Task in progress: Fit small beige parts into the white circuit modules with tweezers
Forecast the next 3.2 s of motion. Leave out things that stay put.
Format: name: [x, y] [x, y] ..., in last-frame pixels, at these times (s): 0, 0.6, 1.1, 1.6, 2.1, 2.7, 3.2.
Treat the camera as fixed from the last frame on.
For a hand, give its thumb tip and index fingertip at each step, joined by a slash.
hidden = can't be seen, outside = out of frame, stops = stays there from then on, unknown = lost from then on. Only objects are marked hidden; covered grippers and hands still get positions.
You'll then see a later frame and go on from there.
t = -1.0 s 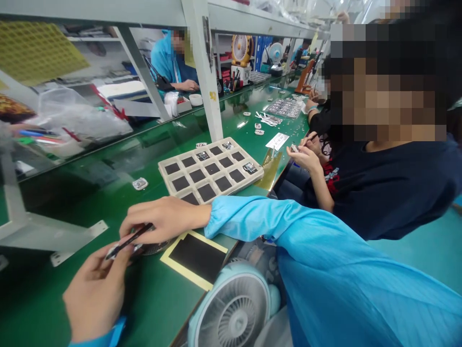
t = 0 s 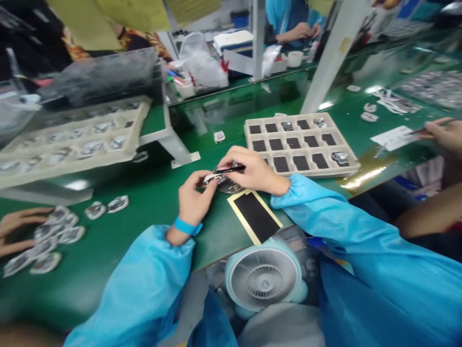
black tweezers: [230, 170] [225, 177] [225, 179] [228, 179] [225, 172] [248, 150] [237, 159]
white circuit module: [212, 178] [209, 182] [210, 183] [207, 186] [207, 182] [206, 178] [201, 176]
right hand: [225, 172]/[221, 169] [222, 179]/[217, 178] [223, 182]/[220, 179] [223, 183]/[217, 182] [226, 175]/[222, 173] [233, 142]/[234, 162] [218, 169]/[223, 166]

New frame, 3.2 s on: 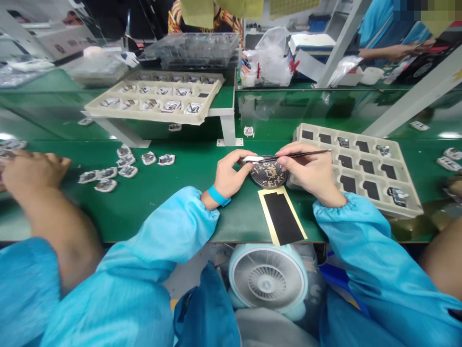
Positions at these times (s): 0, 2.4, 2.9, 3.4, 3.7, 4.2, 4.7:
black tweezers: [297, 154] [307, 144] [296, 147] [318, 204] [317, 205] [321, 191] [319, 191]
white circuit module: [253, 159] [209, 154] stops
white circuit module: [248, 131] hidden hidden [217, 157] [262, 179] [264, 200] [263, 202]
left hand: [255, 162]/[256, 157] [212, 148]/[209, 142] unknown
right hand: [276, 157]/[278, 157] [291, 145]/[290, 149] [282, 152]/[284, 152] [306, 206]/[303, 207] [303, 207]/[299, 207] [308, 190]/[306, 187] [302, 193]/[304, 190]

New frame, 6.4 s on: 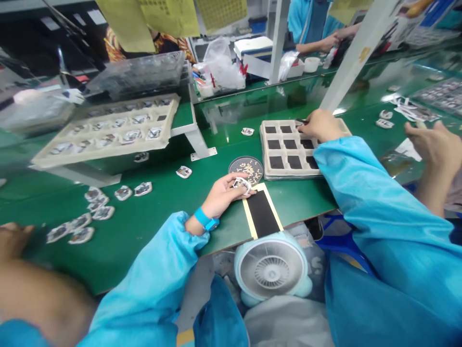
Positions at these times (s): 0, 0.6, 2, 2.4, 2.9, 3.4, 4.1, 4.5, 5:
black tweezers: [303, 121] [253, 161] [251, 158] [252, 157] [254, 156] [253, 156] [251, 158] [250, 172] [254, 174]
white circuit module: [242, 185] [234, 178] [236, 172] [237, 172] [236, 172] [237, 172] [237, 171] [234, 173] [239, 174]
small circuit board: [300, 125] [236, 172] [237, 171] [237, 172] [237, 171] [238, 172] [237, 171] [234, 173] [239, 175]
left hand: [250, 189]/[247, 177] [231, 168]/[236, 168] [238, 179]/[232, 160] [239, 179]/[234, 161] [241, 180]/[232, 160] [240, 180]/[235, 162] [242, 179]/[236, 162] [241, 181]/[235, 163] [243, 182]/[239, 165]
right hand: [295, 129]/[307, 125] [239, 168]/[241, 165] [239, 169]/[246, 176] [239, 169]/[247, 175] [240, 170]/[247, 172] [240, 170]/[250, 175] [239, 173]/[242, 163] [243, 178]/[236, 171] [249, 178]/[242, 176]

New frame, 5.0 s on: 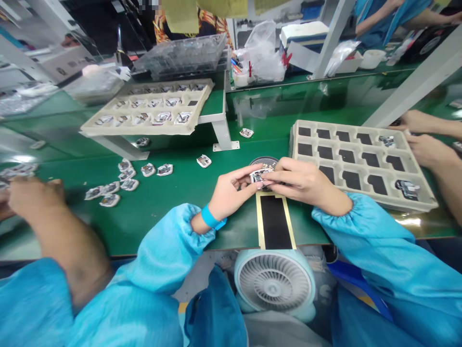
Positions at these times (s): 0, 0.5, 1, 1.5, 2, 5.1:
black tweezers: [278, 180] [276, 168] [277, 166] [272, 169] [271, 169] [252, 170]
white circuit module: [261, 176] [259, 174] [260, 176] [257, 176] [257, 174] [247, 169]
left hand: [264, 186]/[263, 165] [260, 182]/[260, 162] [256, 175]/[260, 164] [260, 180]/[258, 164] [263, 180]/[261, 166] [254, 176]/[247, 166]
right hand: [271, 183]/[263, 179] [259, 182]/[263, 166] [260, 180]/[264, 167] [258, 180]/[260, 174] [257, 180]/[265, 178] [259, 170]/[253, 167]

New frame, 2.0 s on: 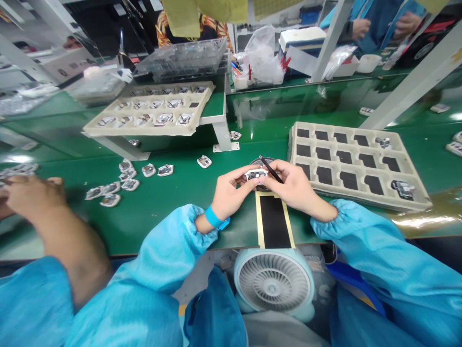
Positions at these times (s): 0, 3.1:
black tweezers: [271, 170] [252, 170]
white circuit module: [256, 174] [247, 170]
left hand: [262, 180]/[261, 167] [254, 177]/[247, 167]
right hand: [257, 180]/[264, 178] [259, 171]/[253, 168]

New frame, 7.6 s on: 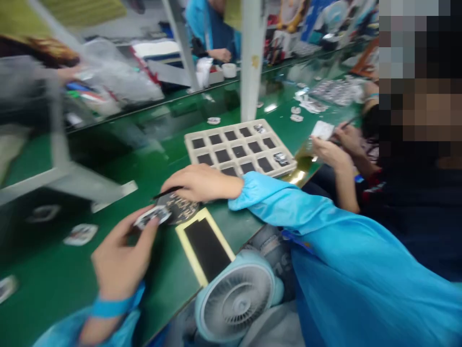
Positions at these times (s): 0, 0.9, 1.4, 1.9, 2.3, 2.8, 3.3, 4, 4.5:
black tweezers: [167, 193] [163, 210] [171, 202] [164, 182] [176, 142] [185, 105] hidden hidden [147, 224]
white circuit module: [152, 217] [170, 213] [99, 224] outside stops
left hand: [158, 218]/[151, 208] [162, 220]/[161, 208] [40, 214]/[30, 214] [165, 249]/[164, 256] [302, 215]/[315, 198] [337, 267]/[339, 254] [382, 314]/[386, 297] [349, 298]/[354, 278] [267, 244]/[276, 221]
right hand: [177, 189]/[166, 195] [162, 215]/[158, 213] [166, 206]/[164, 206] [166, 184]/[165, 185] [181, 144]/[179, 145] [187, 110]/[189, 122] [198, 130]/[193, 124] [148, 167]/[139, 166] [155, 196]/[139, 201]

